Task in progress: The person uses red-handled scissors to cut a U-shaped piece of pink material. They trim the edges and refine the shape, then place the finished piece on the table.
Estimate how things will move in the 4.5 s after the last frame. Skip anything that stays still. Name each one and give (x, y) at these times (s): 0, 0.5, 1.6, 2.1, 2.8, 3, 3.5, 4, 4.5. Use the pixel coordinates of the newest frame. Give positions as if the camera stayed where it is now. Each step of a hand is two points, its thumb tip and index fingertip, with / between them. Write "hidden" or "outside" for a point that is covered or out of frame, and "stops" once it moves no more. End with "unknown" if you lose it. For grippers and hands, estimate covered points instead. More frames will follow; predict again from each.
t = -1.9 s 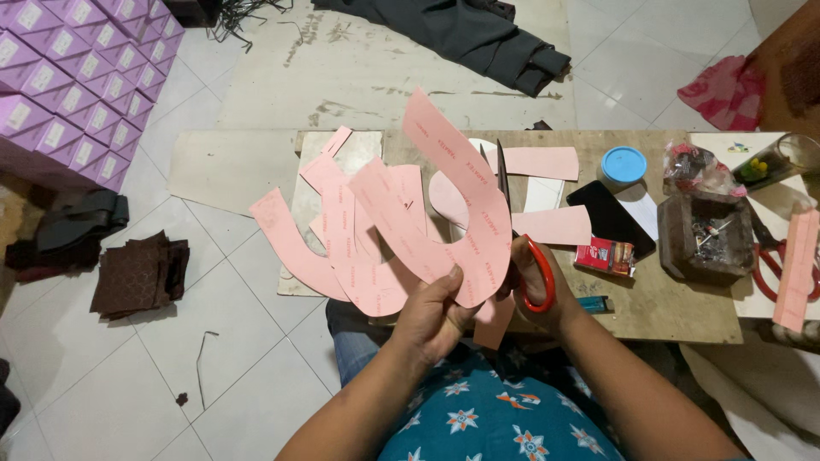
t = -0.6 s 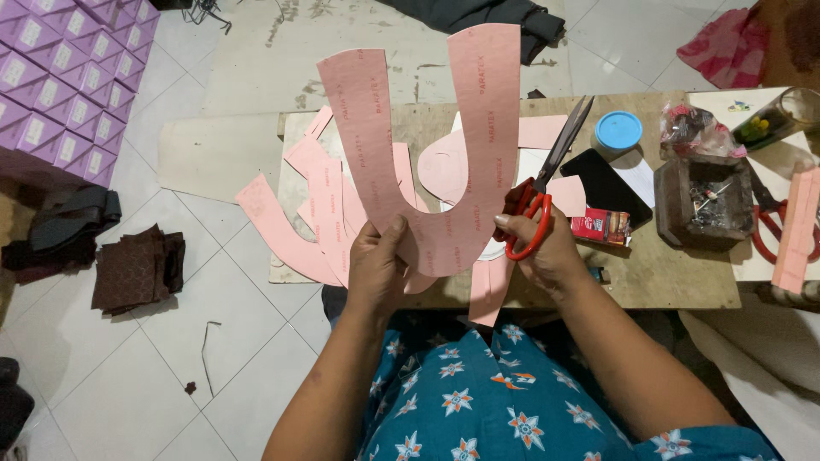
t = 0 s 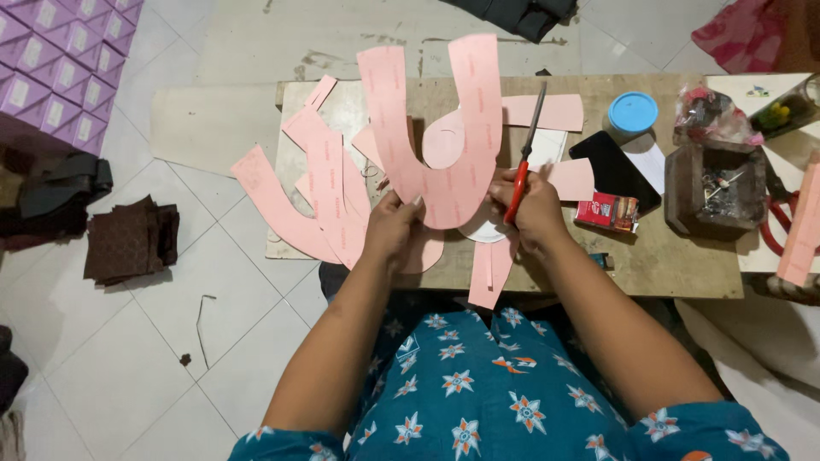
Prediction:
red-handled scissors: (525, 158) (534, 153) (539, 156) (536, 157) (537, 161) (535, 159) (530, 156) (531, 147) (544, 149)
left hand: (428, 185)/(431, 179) (425, 176)/(431, 170) (428, 184)/(437, 174) (426, 185)/(434, 176) (426, 185)/(437, 176) (425, 184)/(436, 174) (423, 180)/(433, 169) (430, 174)/(439, 162) (419, 181)/(383, 151)
right hand: (486, 175)/(494, 161) (498, 162)/(505, 155) (509, 167)/(515, 162) (506, 167)/(512, 161) (500, 168)/(501, 162) (499, 165)/(498, 157) (494, 164)/(499, 157) (491, 167)/(501, 155) (502, 172)/(515, 157)

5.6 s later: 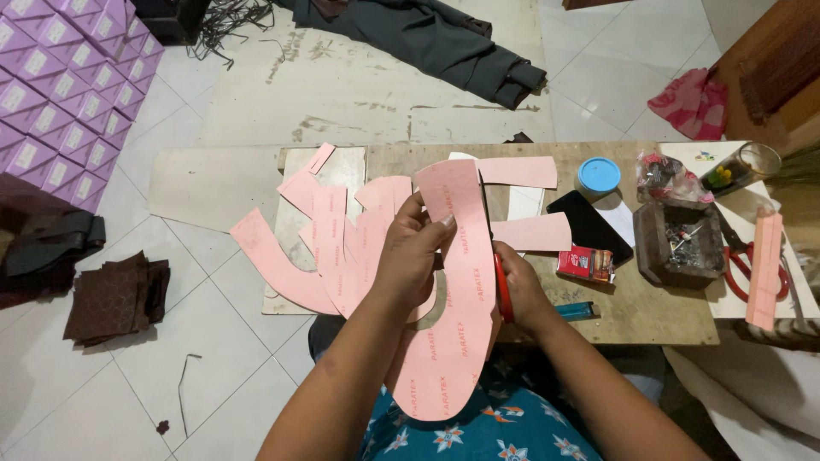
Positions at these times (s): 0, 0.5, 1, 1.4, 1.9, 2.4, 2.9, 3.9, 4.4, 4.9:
pink U-shaped sheet piece: (442, 352) (442, 357) (440, 360) (440, 362) (440, 363) (440, 365) (433, 321) (460, 144) (371, 119) (358, 123)
red-handled scissors: (496, 254) (498, 251) (496, 251) (497, 250) (497, 250) (497, 251) (512, 234) (526, 225) (507, 243) (482, 271)
left hand: (449, 219)/(448, 191) (451, 223)/(450, 197) (450, 227)/(449, 201) (453, 232)/(454, 209) (453, 232)/(454, 210) (454, 236)/(454, 215) (439, 222)/(444, 204) (457, 250)/(439, 198) (441, 234)/(439, 202) (436, 229)/(430, 200)
right hand: (481, 262)/(471, 246) (483, 267)/(475, 252) (483, 269)/(477, 257) (483, 267)/(476, 259) (482, 268)/(476, 258) (484, 269)/(479, 262) (495, 247)/(493, 259) (490, 262)/(494, 243) (492, 267)/(483, 254) (464, 294)/(464, 284)

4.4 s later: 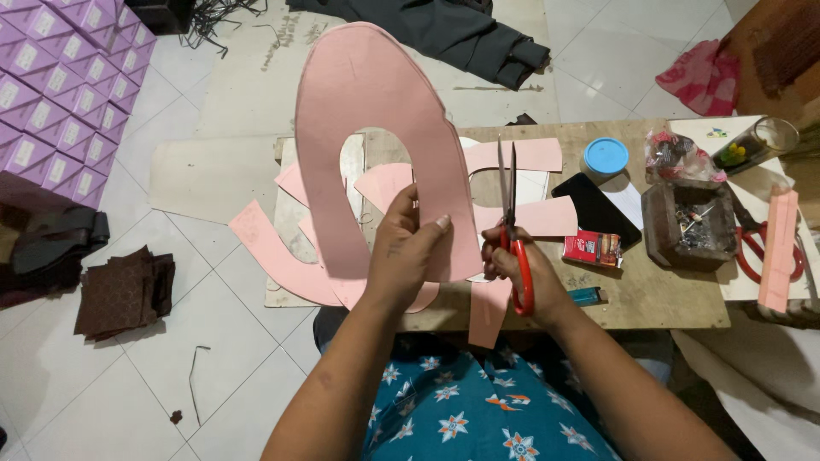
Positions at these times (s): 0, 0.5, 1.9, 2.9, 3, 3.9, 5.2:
pink U-shaped sheet piece: (368, 100) (354, 105) (421, 293) (394, 317) (395, 321) (407, 326) (408, 331)
red-handled scissors: (511, 227) (486, 256) (511, 222) (488, 247) (488, 249) stops
left hand: (443, 219)/(441, 186) (438, 214)/(431, 184) (431, 230)/(442, 214) (416, 206)/(418, 173) (418, 209)/(419, 179) (430, 213)/(430, 183) (432, 221)/(432, 192)
right hand: (497, 252)/(487, 238) (469, 280)/(468, 270) (512, 234)/(485, 239) (474, 279)/(473, 263) (471, 288)/(472, 269) (470, 280)/(465, 270) (477, 284)/(471, 280)

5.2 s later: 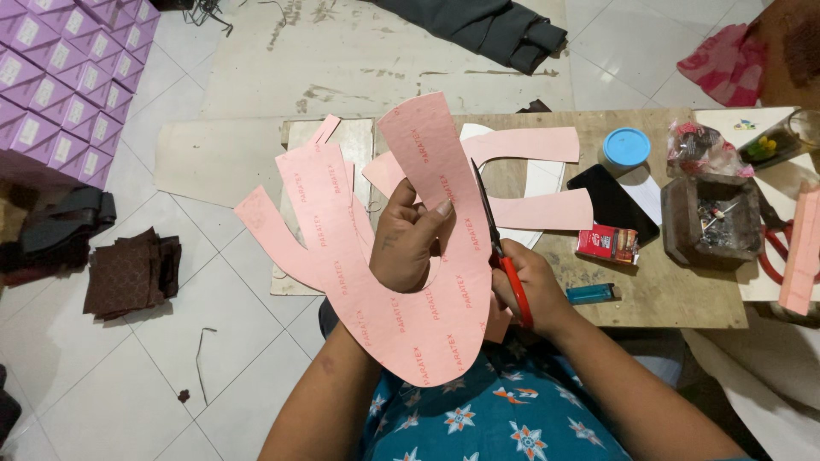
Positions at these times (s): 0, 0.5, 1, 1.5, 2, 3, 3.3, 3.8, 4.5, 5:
pink U-shaped sheet piece: (416, 319) (418, 319) (418, 323) (418, 323) (421, 327) (421, 330) (423, 323) (432, 278) (426, 302) (434, 304)
red-handled scissors: (497, 242) (500, 243) (501, 243) (501, 244) (502, 241) (503, 240) (496, 229) (538, 204) (507, 221) (483, 244)
left hand: (444, 206)/(444, 175) (449, 206)/(449, 175) (450, 210)/(452, 179) (449, 210)/(451, 181) (456, 218)/(458, 193) (459, 225)/(460, 196) (449, 216)/(449, 193) (368, 194)/(379, 194) (432, 193)/(428, 174) (435, 198)/(432, 181)
right hand: (487, 273)/(481, 269) (486, 272)/(481, 270) (493, 275)/(481, 262) (497, 273)/(490, 274) (492, 270)/(484, 267) (493, 262)/(486, 264) (484, 252)/(482, 246) (498, 235)/(502, 225) (485, 248)/(478, 245) (474, 275)/(465, 262)

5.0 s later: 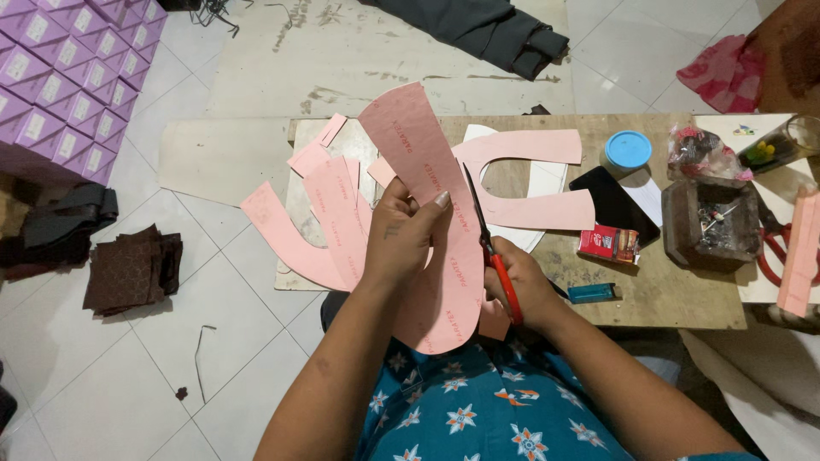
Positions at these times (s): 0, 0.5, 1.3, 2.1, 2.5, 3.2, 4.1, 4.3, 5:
pink U-shaped sheet piece: (439, 301) (441, 302) (440, 307) (438, 327) (446, 345) (450, 351) (325, 241) (322, 240) (317, 239)
red-handled scissors: (488, 243) (492, 243) (491, 244) (503, 247) (498, 253) (505, 235) (533, 254) (535, 257) (528, 261)
left hand: (443, 197)/(440, 181) (445, 198)/(442, 180) (447, 205)/(443, 187) (448, 213)/(452, 203) (454, 213)/(454, 195) (463, 223)/(468, 210) (478, 218)/(478, 188) (484, 232)/(482, 199) (485, 249)/(479, 217)
right hand: (478, 273)/(470, 261) (480, 271)/(476, 267) (481, 272)/(479, 272) (484, 283)/(490, 276) (487, 270)/(482, 261) (488, 255)/(485, 241) (528, 288)/(518, 263) (530, 296)/(517, 266) (537, 300)/(521, 279)

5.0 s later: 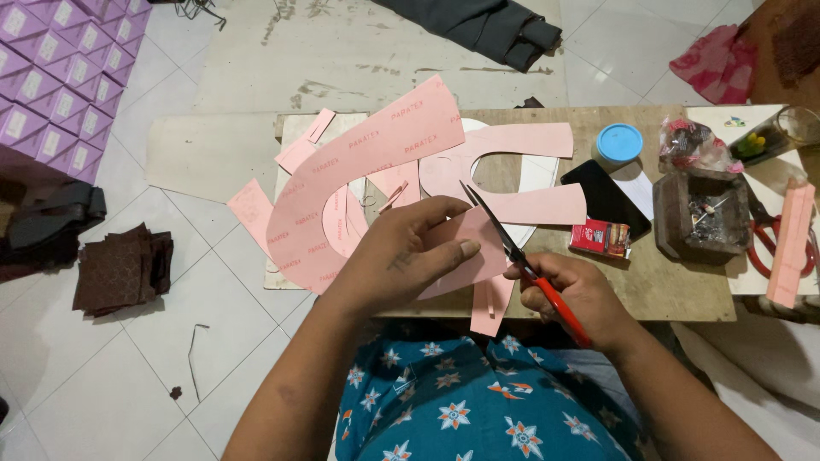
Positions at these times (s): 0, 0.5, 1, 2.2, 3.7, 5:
pink U-shaped sheet piece: (302, 241) (306, 242) (383, 324) (277, 232) (276, 249) (432, 168)
red-handled scissors: (518, 257) (519, 259) (523, 250) (521, 213) (508, 218) (525, 207)
left hand: (472, 248)/(466, 216) (468, 250)/(463, 220) (444, 220)/(436, 205) (450, 215)/(463, 209) (436, 220)/(447, 223) (442, 214)/(447, 212)
right hand: (527, 296)/(511, 275) (528, 295)/(516, 285) (522, 282)/(509, 265) (497, 246)/(493, 228) (493, 244)/(489, 241) (513, 235)/(500, 233)

